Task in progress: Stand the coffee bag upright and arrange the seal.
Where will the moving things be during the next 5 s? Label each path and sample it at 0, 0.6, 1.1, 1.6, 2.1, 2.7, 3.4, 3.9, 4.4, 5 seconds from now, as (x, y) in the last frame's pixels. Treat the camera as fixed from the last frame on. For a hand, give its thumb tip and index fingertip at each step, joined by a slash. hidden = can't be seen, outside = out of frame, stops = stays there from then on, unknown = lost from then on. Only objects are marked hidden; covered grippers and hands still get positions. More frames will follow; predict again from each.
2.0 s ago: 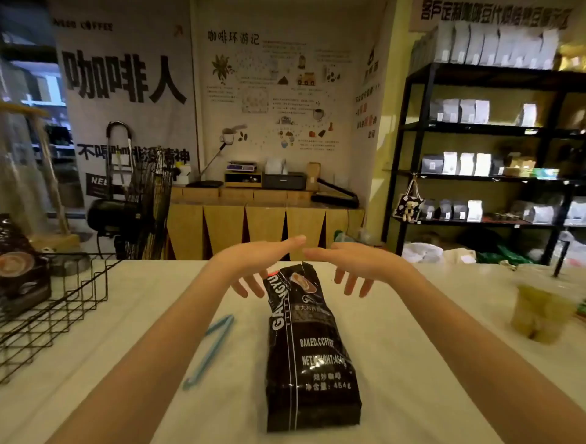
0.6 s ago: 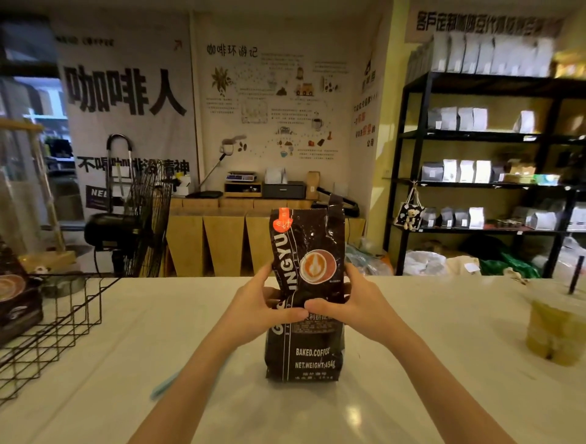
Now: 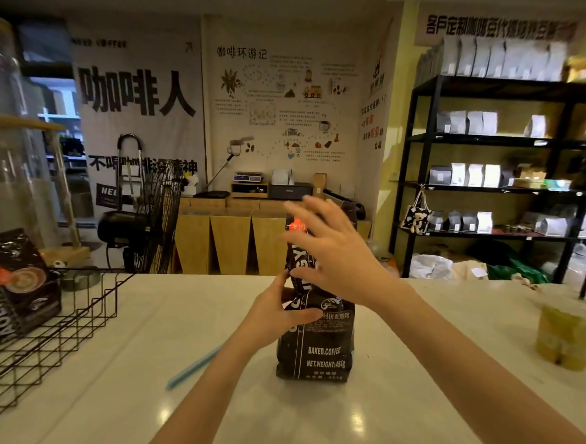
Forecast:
dark brown coffee bag: (318, 299) (323, 302) (324, 304) (328, 305) (329, 307) (335, 311) (338, 314) (342, 316) (329, 307) (325, 309)
left hand: (326, 309)/(301, 267) (316, 302)/(306, 285) (305, 308)/(300, 302) (308, 309)/(302, 309) (294, 305)/(302, 299) (302, 305)/(309, 305) (324, 297)/(319, 284) (325, 292)/(335, 288) (308, 282)/(317, 284) (383, 224)/(360, 180)
right hand: (290, 270)/(277, 232) (294, 265)/(290, 257) (290, 260)/(294, 252) (290, 256)/(297, 248) (286, 249)/(296, 239) (296, 250)/(305, 246) (277, 259)/(305, 250) (275, 254)/(310, 242) (362, 223)/(382, 196) (345, 299)/(349, 293)

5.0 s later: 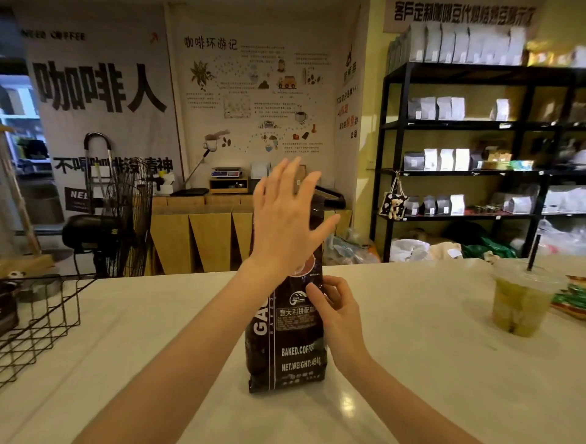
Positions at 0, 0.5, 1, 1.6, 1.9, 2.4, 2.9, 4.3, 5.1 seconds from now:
dark brown coffee bag: (287, 298) (283, 298) (285, 298) (275, 301) (279, 301) (284, 303) (282, 303) (279, 316) (279, 317)
left hand: (337, 210)/(314, 168) (333, 177)/(311, 198) (344, 188)/(320, 206) (312, 190)/(291, 212) (326, 189)/(298, 210) (283, 274)/(273, 254) (269, 269)/(266, 261) (259, 251)/(264, 243) (258, 248)/(265, 252)
right hand: (307, 287)/(312, 281) (314, 286)/(309, 294) (318, 281)/(306, 276) (306, 284)/(295, 284) (308, 259)/(294, 257) (292, 274)/(291, 259) (293, 265)/(288, 263) (301, 254)/(296, 244) (299, 247)/(293, 246)

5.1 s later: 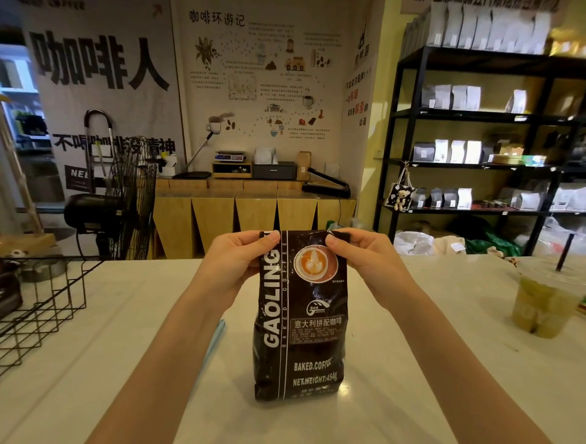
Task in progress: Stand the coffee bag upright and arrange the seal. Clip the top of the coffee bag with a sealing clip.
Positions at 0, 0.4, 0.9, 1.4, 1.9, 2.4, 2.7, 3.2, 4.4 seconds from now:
light blue sealing clip: (214, 342) (214, 342) (214, 342) (185, 372) (202, 338) (191, 311) (177, 246) (252, 254) (315, 248)
left hand: (280, 238)/(288, 241) (274, 232)/(289, 238) (226, 315)/(226, 308) (219, 311)/(222, 302) (211, 285)/(209, 285) (200, 293)/(203, 282) (194, 235)/(201, 229) (259, 250)/(264, 236) (279, 253)/(279, 232)
right hand: (324, 238)/(318, 237) (324, 238)/(316, 238) (323, 237)/(317, 238) (324, 236)/(317, 238) (327, 237)/(319, 237) (326, 236)/(320, 237) (327, 237)/(320, 238) (327, 238)/(321, 232) (340, 247)/(330, 229)

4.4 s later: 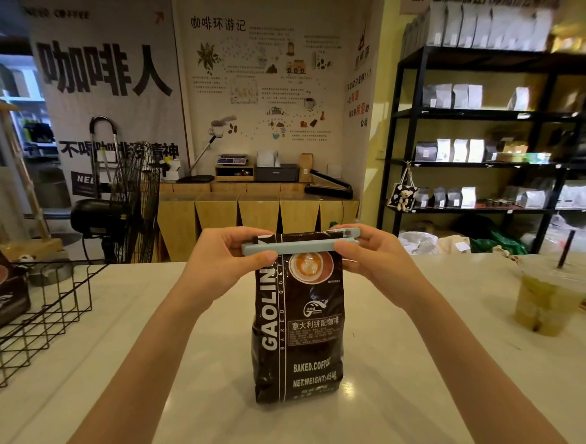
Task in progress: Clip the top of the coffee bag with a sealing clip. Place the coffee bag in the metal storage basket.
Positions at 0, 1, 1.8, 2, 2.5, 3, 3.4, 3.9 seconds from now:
dark brown coffee bag: (299, 315) (299, 315) (298, 314) (298, 312) (251, 268) (2, 210) outside outside
light blue sealing clip: (301, 244) (318, 245) (305, 244) (303, 243) (245, 196) outside outside outside
left hand: (277, 253)/(277, 232) (338, 242)/(335, 229) (306, 266)/(254, 217) (303, 335)/(274, 286) (243, 284)/(224, 249) outside outside outside
right hand: (338, 247)/(328, 229) (348, 245)/(337, 230) (344, 245)/(337, 235) (335, 263)/(337, 239) (258, 279)/(264, 256) (24, 225)/(33, 197) outside outside

